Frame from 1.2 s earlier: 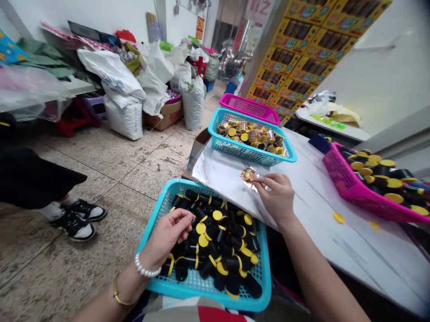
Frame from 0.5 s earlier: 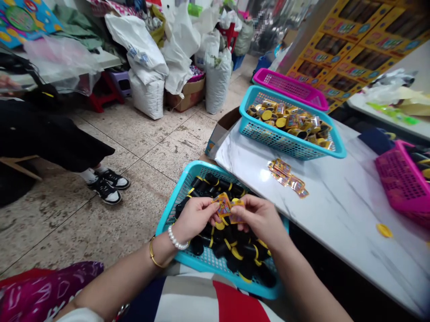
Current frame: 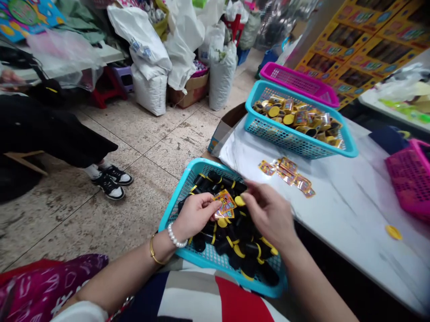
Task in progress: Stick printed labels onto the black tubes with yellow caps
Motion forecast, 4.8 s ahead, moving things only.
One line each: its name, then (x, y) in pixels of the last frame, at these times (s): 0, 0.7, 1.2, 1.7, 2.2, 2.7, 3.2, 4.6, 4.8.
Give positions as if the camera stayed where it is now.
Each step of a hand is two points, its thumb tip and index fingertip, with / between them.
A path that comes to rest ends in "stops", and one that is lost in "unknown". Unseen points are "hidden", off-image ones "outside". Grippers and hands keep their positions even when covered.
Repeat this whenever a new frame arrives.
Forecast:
orange printed label: (224, 204) (225, 206) (226, 209) (219, 205) (215, 201) (217, 202) (219, 202) (215, 204) (217, 205)
black tube with yellow cap: hidden hidden hidden hidden (209, 248) (238, 210) (233, 205) (218, 204) (219, 206)
left hand: (223, 204)/(218, 213) (222, 202)/(218, 210) (218, 201)/(219, 212) (215, 197)/(213, 202) (214, 195)/(209, 200) (215, 195)/(213, 199) (215, 196)/(214, 200) (221, 204)/(222, 200) (221, 204)/(220, 203)
right hand: (244, 191)/(245, 182) (238, 196)/(237, 194) (236, 204)/(234, 216) (225, 212)/(222, 213) (215, 255)/(200, 239) (239, 215)/(240, 196) (233, 210)/(239, 201) (226, 212)/(226, 200) (226, 215)/(226, 202)

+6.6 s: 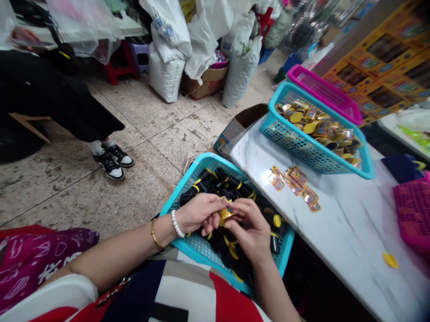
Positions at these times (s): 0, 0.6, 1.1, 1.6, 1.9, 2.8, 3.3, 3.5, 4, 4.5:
orange printed label: (276, 178) (276, 178) (274, 175) (265, 186) (230, 202) (225, 202) (223, 197) (216, 188) (218, 186) (219, 185)
left hand: (229, 200)/(223, 212) (234, 210)/(230, 205) (228, 202)/(226, 205) (235, 204)/(231, 200) (231, 205)/(229, 208) (223, 191)/(219, 200) (221, 191)/(218, 196) (217, 184)/(214, 186) (217, 183)/(216, 186) (220, 184)/(216, 185)
right hand: (225, 220)/(228, 208) (360, 131)/(379, 115) (278, 180)/(277, 183) (268, 189)/(268, 190) (232, 204)/(235, 199) (230, 202)/(229, 205) (231, 202)/(226, 198) (207, 212)/(207, 204) (210, 228)/(205, 212) (205, 237)/(199, 231)

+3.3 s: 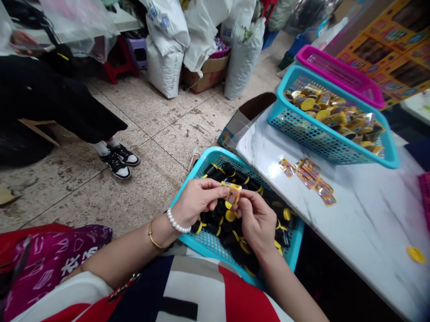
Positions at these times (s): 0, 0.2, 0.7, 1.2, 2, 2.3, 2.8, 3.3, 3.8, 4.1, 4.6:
orange printed label: (231, 194) (224, 185) (227, 182) (227, 181) (231, 188) (232, 192) (222, 193) (228, 192) (230, 197) (232, 208) (237, 203)
black tube with yellow cap: hidden hidden hidden hidden (246, 194) (243, 198) (232, 196) (232, 193) (232, 198) (234, 209) (238, 204)
left hand: (230, 188)/(226, 193) (225, 181)/(222, 183) (225, 179)/(224, 183) (228, 181)/(224, 181) (230, 186)/(227, 186) (232, 186)/(229, 189) (238, 194)/(235, 191) (238, 196)/(239, 189) (235, 192)/(231, 196) (234, 191)/(230, 198) (237, 192)/(229, 202)
right hand: (240, 199)/(235, 194) (215, 209)/(215, 201) (219, 225)/(214, 209) (214, 234)/(208, 228) (245, 198)/(247, 187) (238, 202)/(245, 194) (240, 204)/(239, 187) (235, 203)/(239, 193) (232, 204)/(233, 191) (238, 215)/(234, 198) (230, 212)/(234, 189)

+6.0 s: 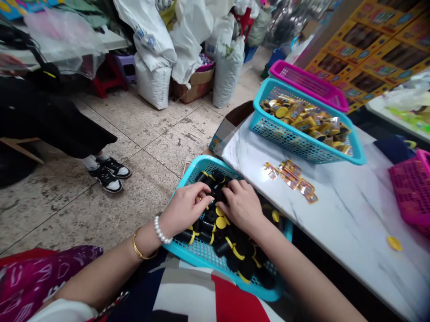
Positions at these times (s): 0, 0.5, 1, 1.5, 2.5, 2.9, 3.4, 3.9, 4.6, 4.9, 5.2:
orange printed label: (270, 171) (270, 171) (268, 168) (222, 196) (230, 202) (222, 201) (220, 197) (216, 198) (220, 201) stops
left hand: (214, 196)/(213, 194) (220, 201)/(218, 201) (229, 200)/(223, 202) unknown
right hand: (219, 201)/(225, 193) (285, 181)/(280, 176) (275, 169)/(275, 168) (239, 203)/(240, 203) (236, 209)/(234, 218) (226, 209)/(224, 214) (229, 206)/(228, 193) (223, 220)/(215, 206) (236, 213)/(236, 201) (232, 212)/(233, 200) (237, 210)/(244, 199)

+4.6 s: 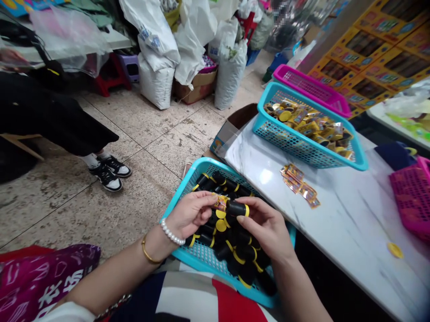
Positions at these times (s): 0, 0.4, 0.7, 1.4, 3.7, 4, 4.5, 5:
orange printed label: (221, 203) (222, 204) (222, 201) (221, 203) (237, 204) (255, 185) (291, 146) (332, 102)
black tube with yellow cap: (238, 209) (235, 209) (239, 205) (234, 208) (239, 207) (257, 187) (293, 146) (332, 102)
right hand: (238, 216)/(238, 204) (234, 215)/(235, 203) (239, 213)/(247, 202) (235, 215)/(238, 204) (233, 219)/(228, 201) unknown

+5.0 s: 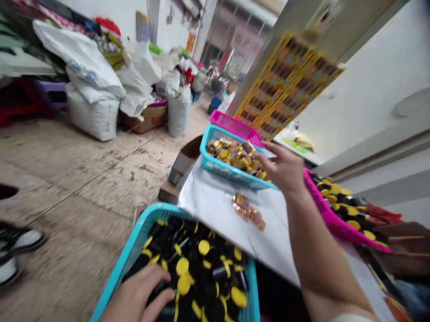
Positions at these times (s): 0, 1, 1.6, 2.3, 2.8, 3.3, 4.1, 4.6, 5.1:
orange printed label: hidden (244, 202) (193, 256) (191, 273) (184, 267) (190, 264) (185, 256) (182, 260) (180, 265)
left hand: (169, 292)/(173, 287) (197, 304)/(195, 306) (194, 270)/(190, 261) (185, 266)/(183, 283) (178, 261)/(175, 281) (166, 270)/(172, 278) (179, 261)/(170, 259) unknown
right hand: (259, 155)/(263, 144) (252, 202)/(249, 199) (205, 271)/(201, 272) (192, 267)/(203, 289) (245, 204)/(249, 198) (199, 257)/(200, 278) unknown

